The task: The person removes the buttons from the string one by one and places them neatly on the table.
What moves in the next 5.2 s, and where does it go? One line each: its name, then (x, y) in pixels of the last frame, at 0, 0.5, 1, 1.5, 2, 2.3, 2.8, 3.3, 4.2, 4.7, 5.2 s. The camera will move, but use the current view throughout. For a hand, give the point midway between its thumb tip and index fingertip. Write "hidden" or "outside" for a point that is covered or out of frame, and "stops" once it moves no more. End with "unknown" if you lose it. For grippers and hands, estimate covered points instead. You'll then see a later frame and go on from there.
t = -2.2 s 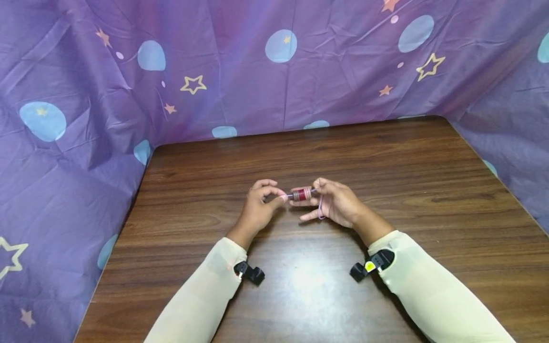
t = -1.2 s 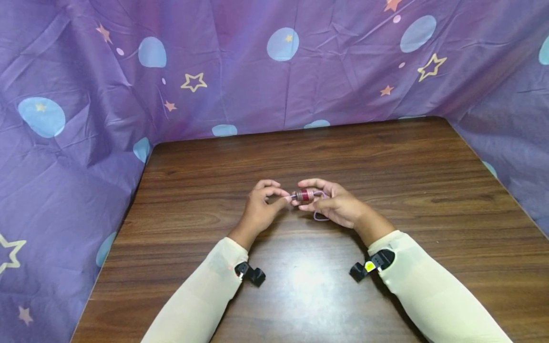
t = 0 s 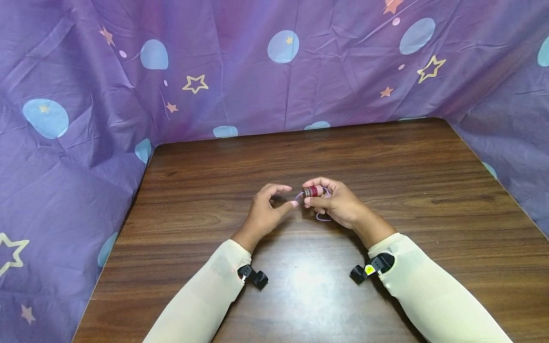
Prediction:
purple string with threaded buttons: (314, 191) (317, 192) (319, 192) (319, 192) (318, 194) (318, 194) (318, 195) (318, 196) (323, 192) (328, 190) (333, 190)
right hand: (311, 194) (312, 194) (314, 196) (314, 197) (313, 197) (312, 198) (310, 199) (310, 199) (315, 192) (318, 190) (323, 190)

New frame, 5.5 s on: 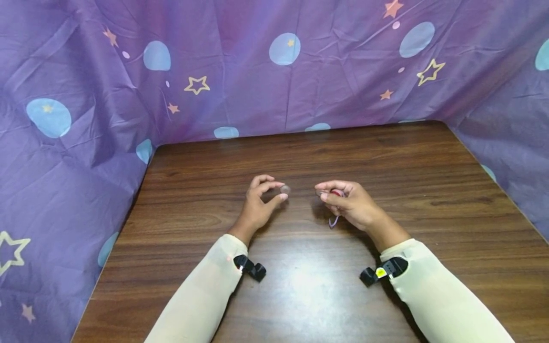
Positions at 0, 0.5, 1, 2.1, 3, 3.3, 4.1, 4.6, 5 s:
brown button: (285, 190) (278, 185) (273, 183) stops
left hand: (293, 190) (286, 184) (281, 182) (280, 182) (281, 183) (281, 184) (301, 192) (315, 204) (314, 205)
right hand: (326, 192) (325, 195) (326, 195) (326, 198) (326, 199) (325, 198) (324, 198) (323, 200) (321, 203)

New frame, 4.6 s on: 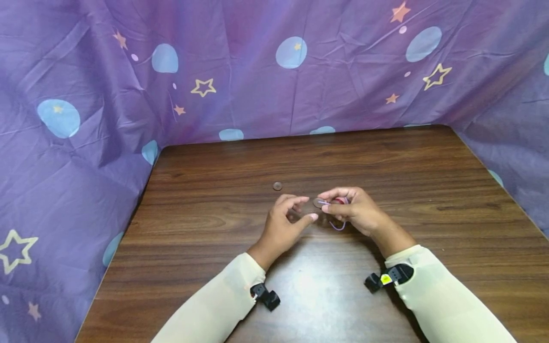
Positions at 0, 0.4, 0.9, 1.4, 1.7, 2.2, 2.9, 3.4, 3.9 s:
purple string with threaded buttons: (340, 201) (339, 203) (341, 206) (339, 209) (339, 211) (339, 210) (344, 207) (351, 202) (356, 199)
brown button: (318, 202) (316, 204) (319, 208) (316, 211) stops
right hand: (328, 203) (326, 206) (328, 209) (327, 212) (327, 213) (327, 213) (332, 210) (338, 205) (344, 201)

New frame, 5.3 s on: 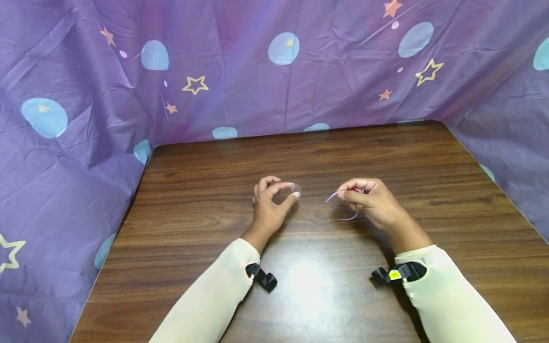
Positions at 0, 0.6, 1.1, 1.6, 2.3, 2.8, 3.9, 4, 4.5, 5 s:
purple string with threaded buttons: (356, 191) (356, 192) (353, 194) (352, 195) (352, 195) (352, 194) (352, 194) (352, 194) (346, 196) (344, 194)
brown button: (295, 189) (291, 181) (296, 182) stops

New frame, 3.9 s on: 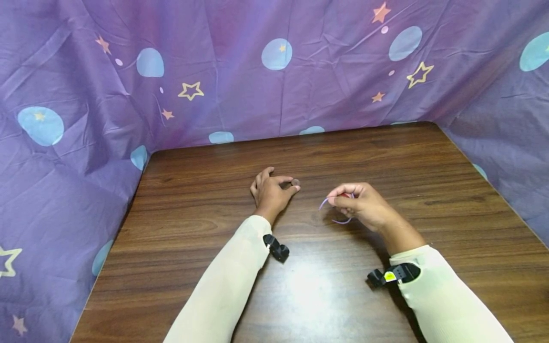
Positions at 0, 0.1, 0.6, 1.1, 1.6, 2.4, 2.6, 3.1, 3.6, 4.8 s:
purple string with threaded buttons: (346, 195) (346, 195) (341, 197) (338, 195) (341, 194) (342, 195) (343, 193) (339, 195) (337, 195) (333, 199)
brown button: hidden hidden (333, 198) (330, 195) (330, 196) (328, 196) (328, 194) (325, 196) (322, 196) (318, 202)
left hand: (303, 183) (303, 183) (302, 182) (298, 182) (298, 184) (319, 198) (323, 199) (322, 201) stops

